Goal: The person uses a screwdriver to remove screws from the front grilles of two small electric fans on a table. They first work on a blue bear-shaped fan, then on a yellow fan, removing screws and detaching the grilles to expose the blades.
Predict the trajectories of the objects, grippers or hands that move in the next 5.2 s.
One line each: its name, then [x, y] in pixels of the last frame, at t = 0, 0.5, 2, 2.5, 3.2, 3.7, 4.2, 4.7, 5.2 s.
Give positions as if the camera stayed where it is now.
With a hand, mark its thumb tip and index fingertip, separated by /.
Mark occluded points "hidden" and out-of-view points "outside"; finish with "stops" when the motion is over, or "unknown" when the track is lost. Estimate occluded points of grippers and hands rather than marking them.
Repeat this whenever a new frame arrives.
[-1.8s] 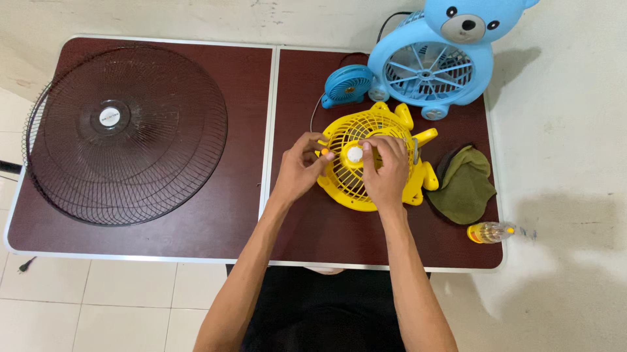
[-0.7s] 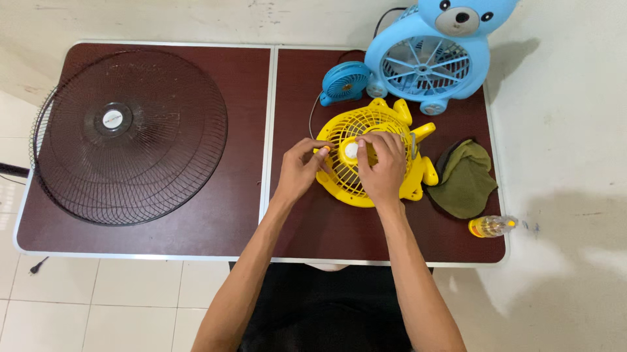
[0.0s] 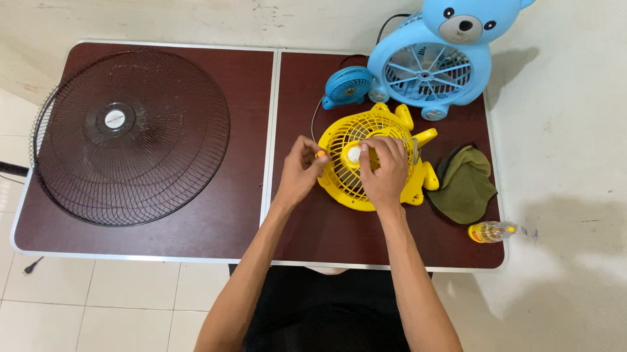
orange and black screwdriver: [321, 154] [328, 157] [323, 150] [322, 152] [310, 155] [310, 157] [298, 147] [317, 168] [304, 169]
left hand: [328, 154]/[321, 151] [338, 164]/[324, 153] [323, 155]/[326, 146] [327, 155]/[326, 147] [327, 150]/[314, 149] [321, 162]/[315, 149] [309, 145]/[305, 144] [322, 175]/[320, 167] [306, 174]/[308, 164]

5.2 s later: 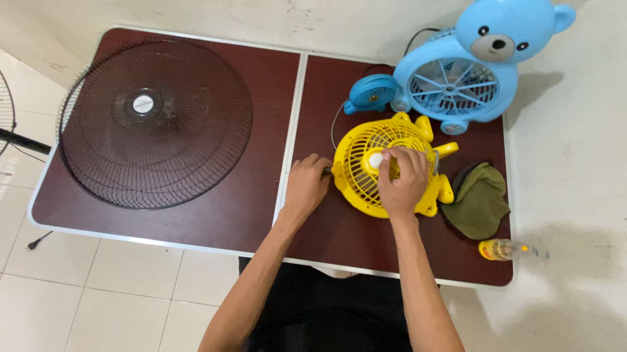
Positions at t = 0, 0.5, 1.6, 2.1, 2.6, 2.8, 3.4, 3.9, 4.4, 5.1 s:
yellow fan: [387, 166] [392, 169] [389, 162] [389, 162] [394, 161] [391, 161] [387, 156] [384, 148] [375, 157] [373, 160]
orange and black screwdriver: [324, 171] [272, 179] [329, 177] [385, 188] [445, 204] [436, 206] [433, 185] [425, 196] [422, 190] [430, 187]
left hand: [326, 176]/[329, 166] [275, 180]/[277, 175] [330, 182]/[335, 169] [384, 196]/[388, 167] [371, 161]/[358, 133] [348, 148]/[336, 136] [336, 161]/[334, 145] [331, 158]/[330, 136] [324, 156]/[326, 139] [330, 150]/[328, 136]
right hand: [387, 154]/[387, 153] [385, 160]/[384, 158] [394, 182]/[390, 174] [393, 193]/[399, 181] [465, 196]/[458, 186] [454, 184]/[445, 173] [416, 179]/[433, 170] [406, 187]/[428, 174] [402, 182]/[419, 176] [417, 177]/[438, 165]

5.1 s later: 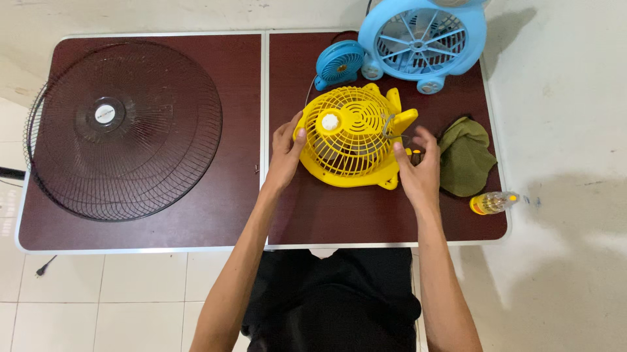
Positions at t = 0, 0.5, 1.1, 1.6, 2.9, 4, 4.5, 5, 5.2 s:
yellow fan: [351, 135] [352, 133] [353, 130] [351, 135] [351, 140] [331, 130] [325, 119] stops
orange and black screwdriver: [412, 154] [412, 155] [414, 156] [408, 153] [416, 159] [370, 161] [357, 155] [389, 163] [402, 148]
left hand: [301, 132]/[300, 117] [308, 132]/[304, 116] [320, 140]/[303, 117] [317, 137]/[302, 116] [325, 114]/[316, 100] [310, 119]/[281, 98] [311, 127]/[281, 93] [313, 129]/[304, 100] [332, 147]/[346, 126]
right hand: [396, 146]/[417, 130] [384, 154]/[420, 115] [384, 158]/[420, 117] [412, 146]/[408, 119] [401, 152]/[407, 132] [351, 153]/[366, 157] [338, 145]/[354, 149] [381, 151]/[380, 133] [403, 139]/[406, 124]

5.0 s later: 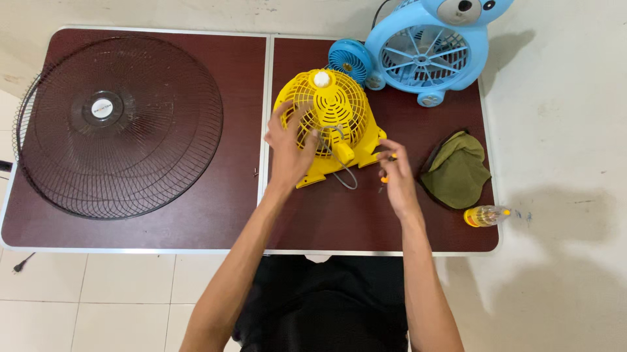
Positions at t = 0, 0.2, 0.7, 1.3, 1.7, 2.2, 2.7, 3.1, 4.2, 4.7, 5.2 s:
orange and black screwdriver: [387, 173] [401, 160] [397, 150] [395, 147] [391, 150] [389, 149] stops
left hand: [315, 136]/[307, 106] [333, 155]/[349, 135] [353, 165]/[353, 151] [357, 168]/[364, 141] [356, 159]/[367, 131] stops
right hand: [380, 161]/[380, 143] [403, 151]/[406, 136] [392, 142]/[395, 134] [387, 144]/[390, 139] [383, 150]/[384, 140] [378, 148]/[384, 142] [388, 149]/[385, 137] [393, 150]/[388, 136] [392, 147]/[385, 138] [392, 147]/[382, 138] [384, 146]/[382, 138]

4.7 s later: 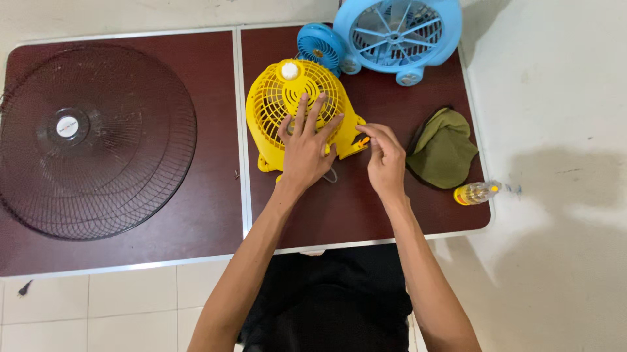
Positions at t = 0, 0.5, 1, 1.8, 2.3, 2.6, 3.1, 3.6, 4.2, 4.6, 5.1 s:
right hand: [370, 135]/[359, 126] [361, 135]/[359, 127] [363, 140]/[364, 134] [365, 139]/[365, 130] [369, 135]/[370, 124] [364, 139]/[363, 128] [358, 143]/[363, 131] [366, 143]/[366, 127] [363, 141]/[361, 126] [365, 140]/[364, 126] [373, 135]/[372, 122]

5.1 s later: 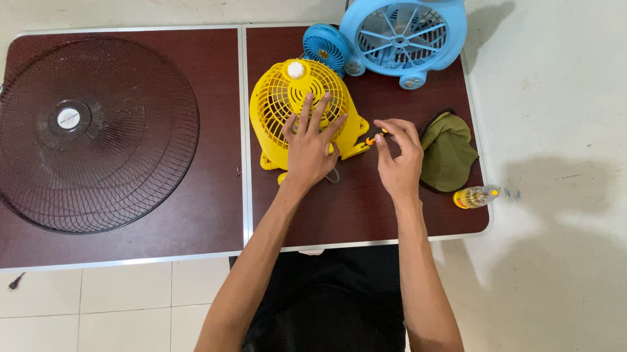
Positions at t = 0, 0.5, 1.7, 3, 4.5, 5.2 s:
orange and black screwdriver: [375, 138] [384, 136] [374, 148] [277, 169] [321, 168] [281, 175]
left hand: [332, 149]/[344, 118] [336, 147]/[346, 116] [341, 178]/[334, 161] [230, 182]/[230, 179] [280, 185]/[278, 177] [276, 186]/[271, 169]
right hand: [376, 135]/[376, 122] [385, 134]/[385, 120] [386, 141]/[390, 129] [286, 162]/[287, 152] [322, 168]/[324, 158] [275, 182]/[276, 169]

